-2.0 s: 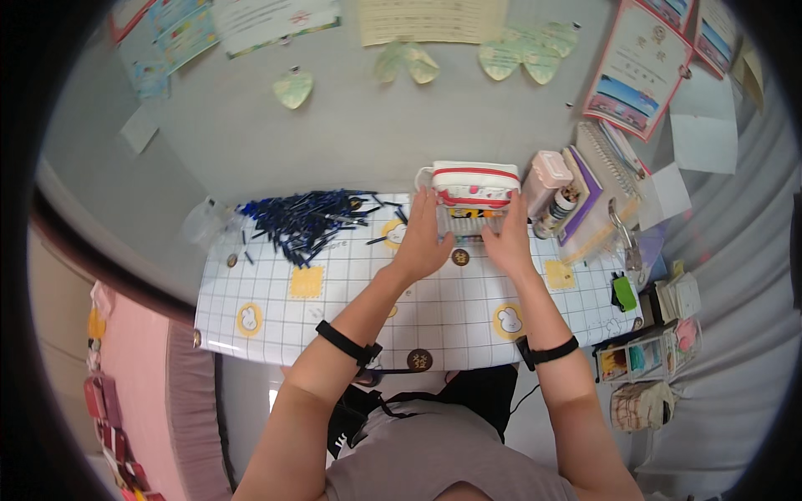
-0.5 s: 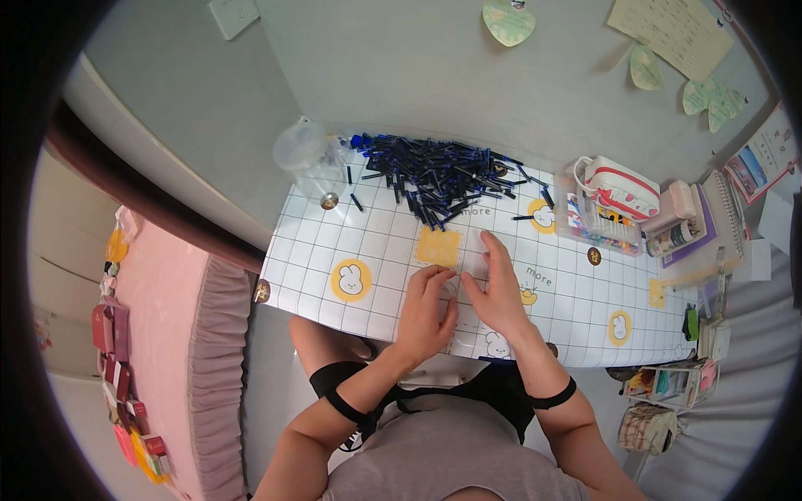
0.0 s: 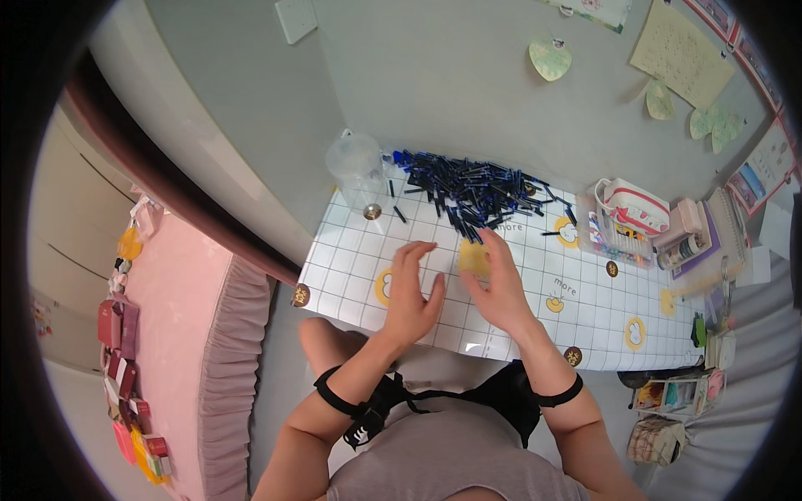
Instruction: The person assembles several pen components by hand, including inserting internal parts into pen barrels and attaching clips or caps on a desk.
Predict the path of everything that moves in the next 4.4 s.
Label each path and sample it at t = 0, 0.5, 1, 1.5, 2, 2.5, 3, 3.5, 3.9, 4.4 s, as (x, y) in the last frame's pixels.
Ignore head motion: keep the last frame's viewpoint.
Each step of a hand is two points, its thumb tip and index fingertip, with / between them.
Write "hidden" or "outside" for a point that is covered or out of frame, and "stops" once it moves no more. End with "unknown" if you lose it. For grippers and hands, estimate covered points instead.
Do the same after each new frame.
large clear plastic jar: (360, 175) (361, 177) (364, 184) (529, 273) (555, 334) (579, 279) (590, 269) stops
large translucent jar lid: (353, 157) (357, 159) (364, 168) (533, 264) (568, 334) (641, 300) (614, 299) stops
left hand: (439, 279)/(432, 246) (364, 198)/(334, 167) (395, 204)/(339, 161) (537, 306)/(510, 231) (542, 360)/(567, 292) (567, 317)/(572, 246) (582, 307)/(572, 232) (427, 225)/(409, 187) (371, 206)/(361, 175) (360, 214)/(365, 190)
right hand: (466, 273)/(485, 231) (382, 197)/(400, 153) (385, 218)/(405, 153) (497, 293)/(562, 245) (549, 359)/(573, 292) (620, 325)/(652, 272) (599, 317)/(632, 287) (482, 283)/(499, 243) (382, 214)/(381, 191) (390, 189)/(394, 175)

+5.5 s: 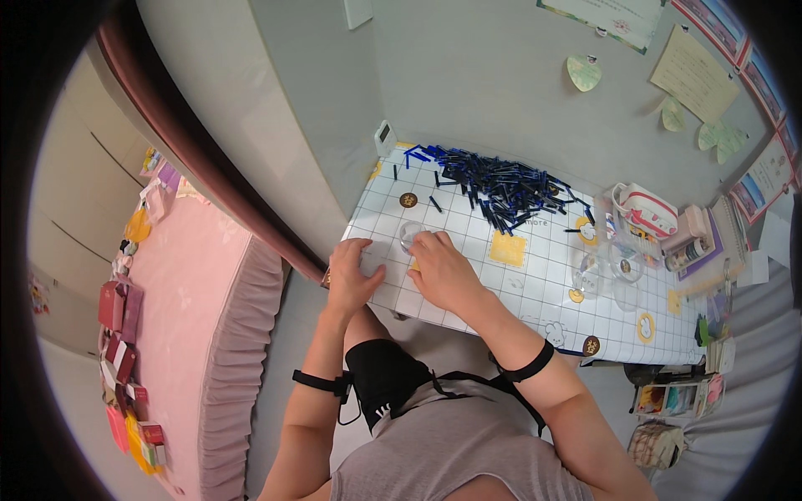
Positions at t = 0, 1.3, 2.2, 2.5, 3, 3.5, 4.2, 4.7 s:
small clear plastic cup: (412, 237) (393, 227) stops
bunch of dark blue ink cartridges: hidden (492, 219) (479, 246) (471, 250) (473, 251) (481, 254) (494, 276) (499, 280)
left hand: (379, 266)/(367, 242) (474, 223)/(487, 210) (471, 234)/(475, 230) (459, 245)/(470, 240) (466, 257)/(469, 248) (476, 263)/(467, 258) (492, 282)/(488, 272) (496, 283)/(497, 273)
right hand: (411, 275)/(413, 253) (494, 234)/(503, 223) (508, 255)/(509, 239) (502, 252)/(502, 239) (505, 249)/(505, 240) (517, 247)/(516, 239) (499, 283)/(503, 274) (500, 287)/(506, 276)

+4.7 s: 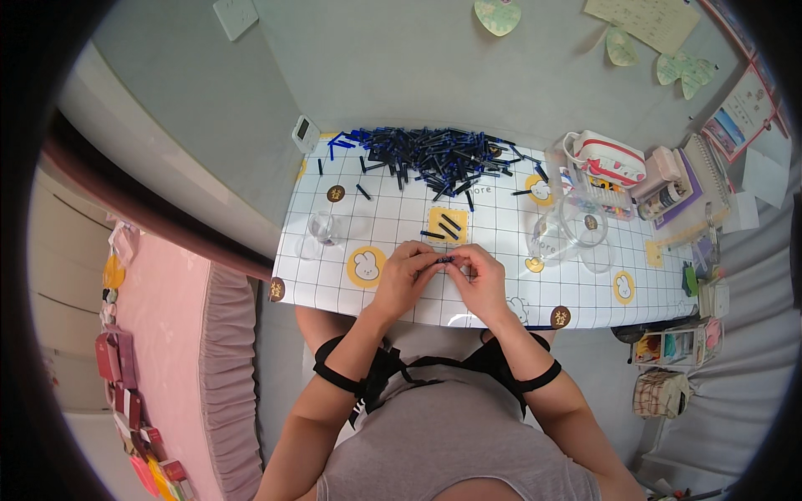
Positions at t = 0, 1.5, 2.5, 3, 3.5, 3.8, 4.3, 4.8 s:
bunch of dark blue ink cartridges: (445, 261) (449, 269) (582, 234) hidden hidden hidden hidden hidden
left hand: (441, 265)/(441, 254) (446, 274)/(446, 262) (578, 237)/(576, 229) (534, 231)/(537, 225) (430, 239)/(432, 227) (429, 242)/(429, 235) (423, 235)/(423, 226) (435, 247)/(431, 236)
right hand: (448, 267)/(452, 255) (455, 275)/(457, 264) (585, 241)/(590, 230) (574, 247)/(582, 239) (454, 241)/(459, 223) (455, 238)/(458, 224) (456, 238)/(459, 231) (448, 246)/(453, 237)

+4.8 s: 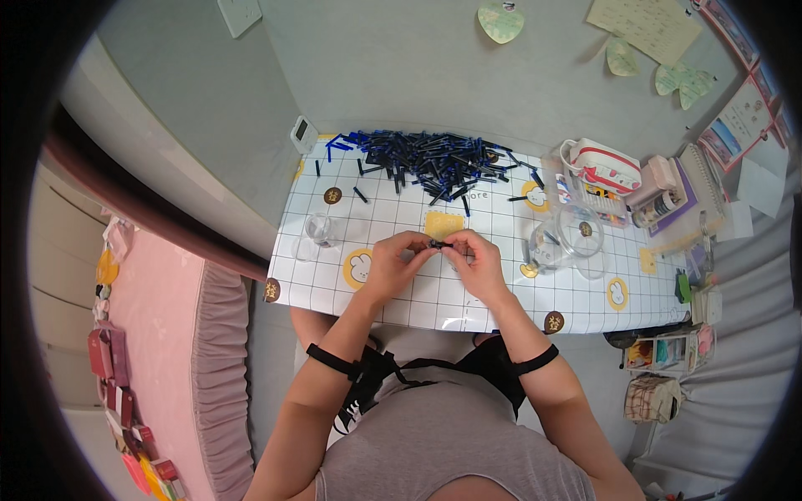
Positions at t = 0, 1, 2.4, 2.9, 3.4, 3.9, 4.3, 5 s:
bunch of dark blue ink cartridges: (439, 244) (446, 237) (447, 260) (446, 260) (448, 262) (500, 273) (614, 244) hidden
left hand: (432, 251)/(429, 240) (433, 248)/(430, 239) (440, 267)/(442, 255) (440, 268)/(441, 254) (440, 268)/(441, 254) (483, 278)/(487, 266) (582, 244)/(594, 231) (572, 247)/(577, 238)
right hand: (445, 250)/(450, 241) (459, 241)/(460, 236) (448, 269)/(453, 258) (447, 270)/(448, 254) (447, 270)/(447, 253) (488, 277)/(494, 266) (585, 246)/(596, 234) (580, 252)/(584, 238)

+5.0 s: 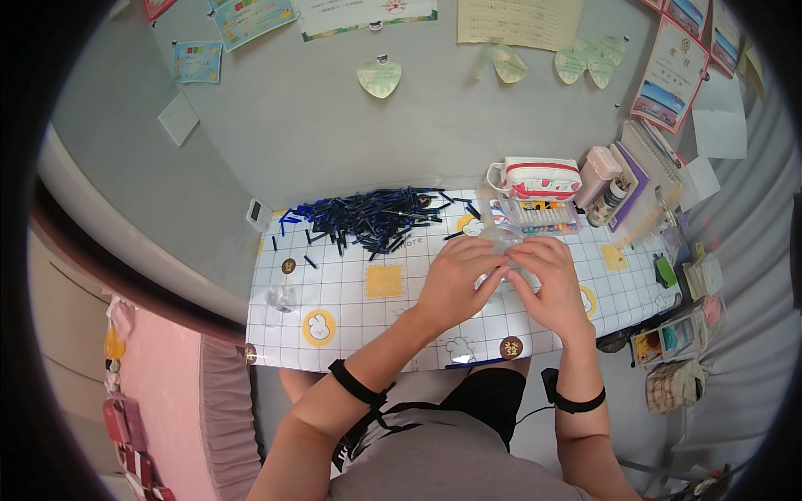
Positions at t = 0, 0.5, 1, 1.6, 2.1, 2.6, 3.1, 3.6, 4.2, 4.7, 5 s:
bunch of dark blue ink cartridges: hidden hidden (375, 245) (384, 258) (405, 285) (405, 284) (402, 285) (403, 282) (417, 296) (406, 297) (394, 308)
left hand: (501, 271)/(503, 261) (380, 275)/(369, 253) (358, 275)/(330, 255) (389, 305)/(368, 275) (388, 326)/(392, 296) (386, 312)/(397, 303) (375, 295)/(373, 290) (385, 288)/(379, 283) (398, 292)/(384, 280) (390, 303)/(386, 295) (389, 313)/(388, 305)
right hand: (511, 273)/(512, 258) (439, 305)/(436, 291) (370, 275)/(369, 250) (392, 297)/(386, 267) (419, 323)/(411, 293) (426, 314)/(424, 306) (417, 292)/(413, 283) (420, 289)/(413, 279) (424, 302)/(423, 291) (411, 305)/(412, 296) (397, 315)/(400, 302)

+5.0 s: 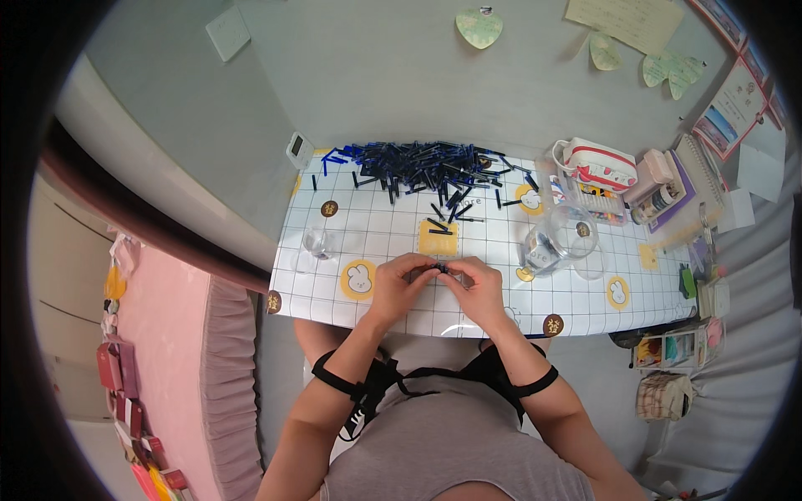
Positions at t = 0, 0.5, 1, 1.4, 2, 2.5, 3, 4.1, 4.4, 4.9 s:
bunch of dark blue ink cartridges: (440, 268) (441, 269) (442, 270) (444, 273) (514, 270) (576, 239) (575, 243) hidden hidden hidden
left hand: (432, 273)/(432, 264) (433, 274)/(436, 263) (435, 276)/(439, 262) (436, 279)/(439, 268) (500, 271)/(509, 259) (565, 244)/(571, 231) (562, 250)/(564, 241) (433, 246)/(432, 220) (434, 253)/(438, 236) (441, 259)/(445, 247)
right hand: (441, 276)/(446, 263) (444, 278)/(446, 261) (444, 278)/(445, 262) (444, 278)/(445, 265) (509, 271)/(518, 255) (571, 246)/(577, 227) (574, 249)/(573, 233) (465, 246)/(467, 221) (464, 251)/(462, 236) (456, 256)/(461, 250)

